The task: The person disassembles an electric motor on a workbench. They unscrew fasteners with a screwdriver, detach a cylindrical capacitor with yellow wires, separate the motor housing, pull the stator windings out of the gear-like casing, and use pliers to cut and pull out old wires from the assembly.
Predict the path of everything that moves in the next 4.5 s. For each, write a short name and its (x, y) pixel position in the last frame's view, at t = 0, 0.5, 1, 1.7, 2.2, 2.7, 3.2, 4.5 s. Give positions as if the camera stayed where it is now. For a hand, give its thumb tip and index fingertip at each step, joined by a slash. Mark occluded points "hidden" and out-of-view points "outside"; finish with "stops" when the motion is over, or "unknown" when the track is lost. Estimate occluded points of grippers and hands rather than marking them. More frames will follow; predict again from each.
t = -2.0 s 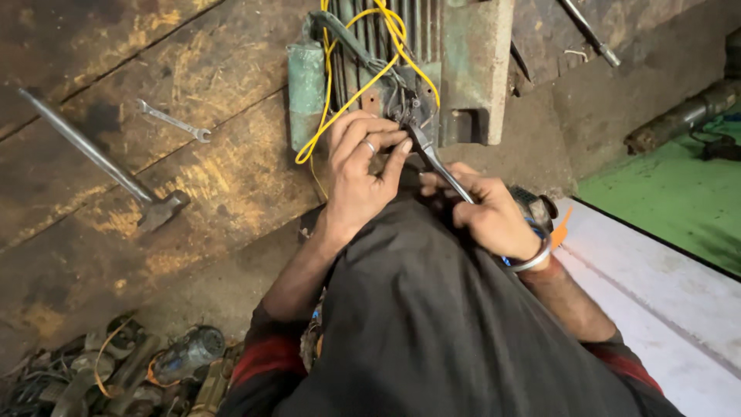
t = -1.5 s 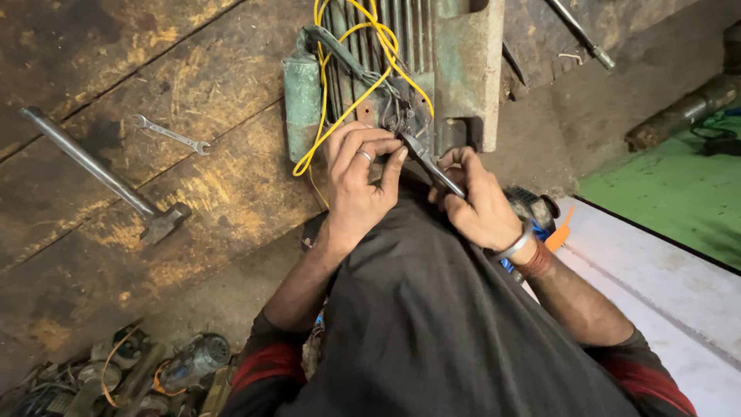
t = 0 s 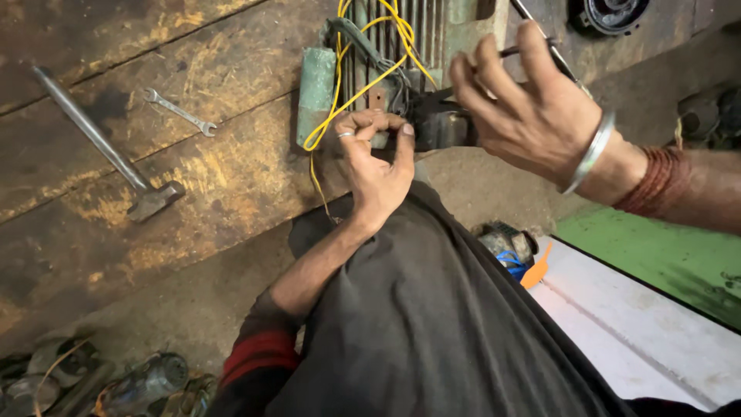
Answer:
steel pliers: (465, 95) (428, 71) (444, 118) (461, 171) (415, 181) (400, 181) (401, 174) (441, 187)
left hand: (407, 126)/(375, 117) (413, 128)/(376, 112) (409, 130)/(377, 122) (414, 161)/(404, 159) (394, 162)/(383, 155) (397, 156)/(391, 139) (396, 156)/(391, 142) (403, 133)/(394, 130)
right hand: (495, 118)/(478, 66) (493, 76)/(441, 57) (488, 93)/(502, 65) (508, 195)/(480, 178) (442, 236)/(401, 202) (408, 237)/(375, 187) (395, 229)/(378, 197) (460, 241)/(423, 221)

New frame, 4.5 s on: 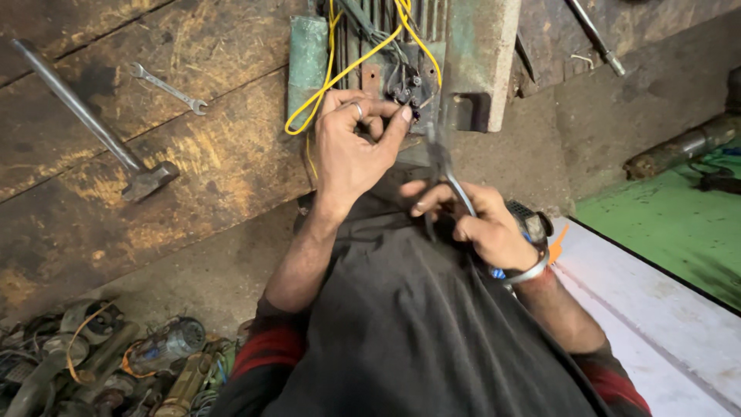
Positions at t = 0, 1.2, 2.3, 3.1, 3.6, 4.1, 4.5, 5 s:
steel pliers: (442, 174) (403, 167) (537, 44) outside hidden hidden hidden (535, 22)
left hand: (403, 114)/(393, 111) (387, 140)/(385, 117) (400, 115)/(393, 116) (407, 130)/(399, 130) outside unknown
right hand: (461, 233)/(422, 210) (410, 210)/(388, 195) (528, 71)/(545, 59) (512, 37)/(528, 6) (568, 36)/(581, 24) (634, 131)/(597, 133) (539, 125)/(549, 118) outside

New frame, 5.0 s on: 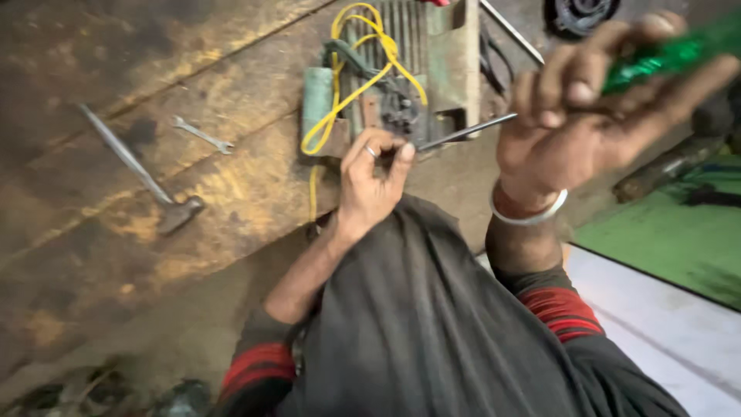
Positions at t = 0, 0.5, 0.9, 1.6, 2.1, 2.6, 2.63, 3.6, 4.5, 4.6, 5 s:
green-handled screwdriver: (602, 85) (615, 92) (521, 120) hidden (426, 12) (432, 49) (425, 45) (444, 40) (490, 57) (517, 46) (533, 7)
green twin capacitor with yellow wires: (317, 109) (317, 109) (317, 109) (317, 109) (317, 109) (317, 109) (317, 109) (317, 109) (317, 109) (317, 109) (307, 81)
left hand: (402, 147)/(387, 141) (430, 122)/(395, 90) (424, 122)/(400, 97) (417, 116)/(404, 105) (418, 131)/(392, 96) (404, 133)/(396, 105) (401, 126)/(392, 101) (404, 109)/(396, 88) (405, 123)/(386, 93) (400, 128)/(384, 94) (368, 112)/(361, 94)
right hand: (697, 107)/(644, 50) (734, 177)/(640, 112) outside/(641, 171) (640, 67)/(551, 9) (436, 127)/(434, 83) (379, 100)/(396, 71) (375, 100)/(392, 73) (391, 115)/(402, 83) (401, 106)/(400, 76) (407, 97)/(405, 71) outside/(633, 10)

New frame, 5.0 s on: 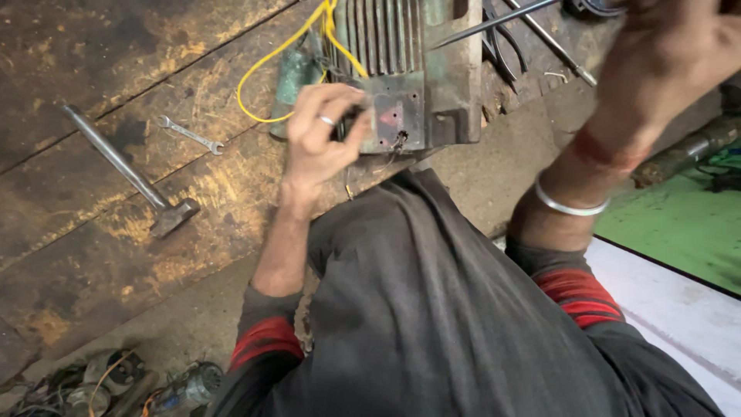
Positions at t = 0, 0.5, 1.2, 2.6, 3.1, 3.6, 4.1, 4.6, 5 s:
green-handled screwdriver: (538, 8) outside outside stops
green twin capacitor with yellow wires: (295, 79) (281, 92) (278, 89) (277, 121) (310, 202) (483, 141) outside outside outside
left hand: (362, 110)/(353, 93) (226, 105)/(190, 73) (246, 101)/(191, 66) (288, 113)/(293, 79) (305, 230)/(334, 174) (454, 207)/(469, 147) outside (552, 6)/(515, 4) outside
right hand: outside (498, 14)/(502, 9) (464, 28)/(467, 17) (330, 181)/(297, 168) (417, 204)/(368, 175) (658, 146)/(598, 124) outside outside outside

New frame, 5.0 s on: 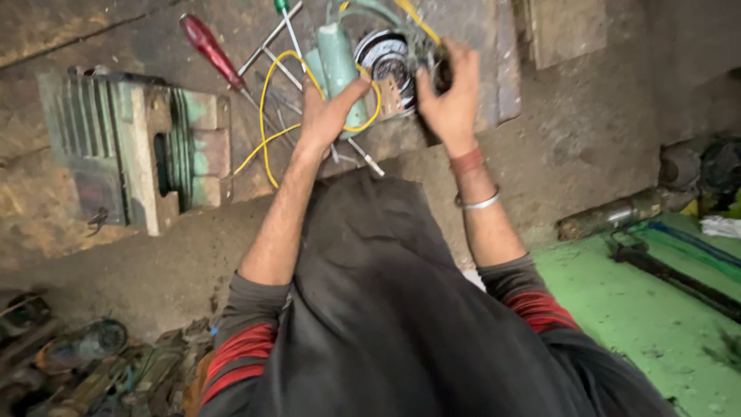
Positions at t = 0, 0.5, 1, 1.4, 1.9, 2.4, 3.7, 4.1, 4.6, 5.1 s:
green twin capacitor with yellow wires: (338, 75) (347, 71) (330, 113) (150, 352) outside outside outside outside outside outside
round black motor end cover: (388, 70) (391, 71) (381, 111) (143, 338) outside outside outside outside outside outside
left hand: (365, 81)/(345, 66) (373, 74)/(360, 58) (363, 146)/(310, 106) (143, 407)/(96, 355) outside outside outside outside outside outside
right hand: (419, 72)/(442, 35) (385, 131)/(407, 23) (371, 162)/(390, 79) (212, 337)/(147, 310) outside outside outside outside outside outside

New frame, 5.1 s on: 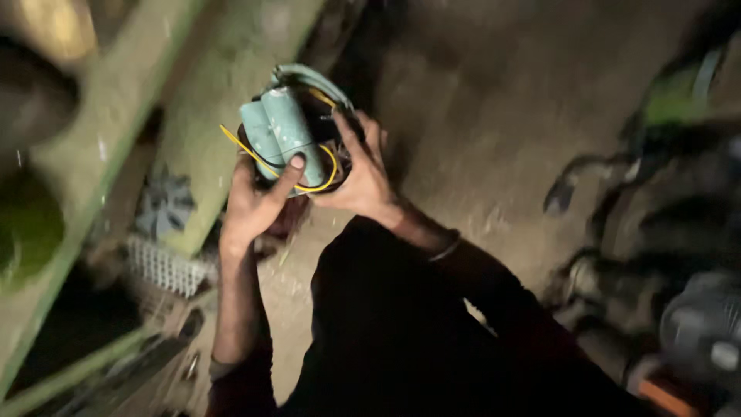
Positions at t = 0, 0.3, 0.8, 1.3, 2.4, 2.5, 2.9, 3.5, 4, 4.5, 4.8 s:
green twin capacitor with yellow wires: (281, 137) outside hidden hidden hidden hidden hidden outside hidden hidden hidden
round black motor end cover: (318, 139) outside outside outside outside outside outside outside hidden hidden hidden
left hand: (298, 165)/(279, 144) (287, 1)/outside outside (248, 12)/(230, 23) (275, 28)/(272, 24) (273, 30)/(274, 33) (296, 76)/(280, 72) (350, 153)/(350, 160) (322, 307)/(317, 315) outside outside
right hand: (313, 197)/(340, 113) (294, 46)/outside (272, 3)/outside (317, 15)/outside (304, 4)/outside (308, 8)/outside (322, 17)/outside (354, 138)/(354, 139) (478, 365)/outside outside outside

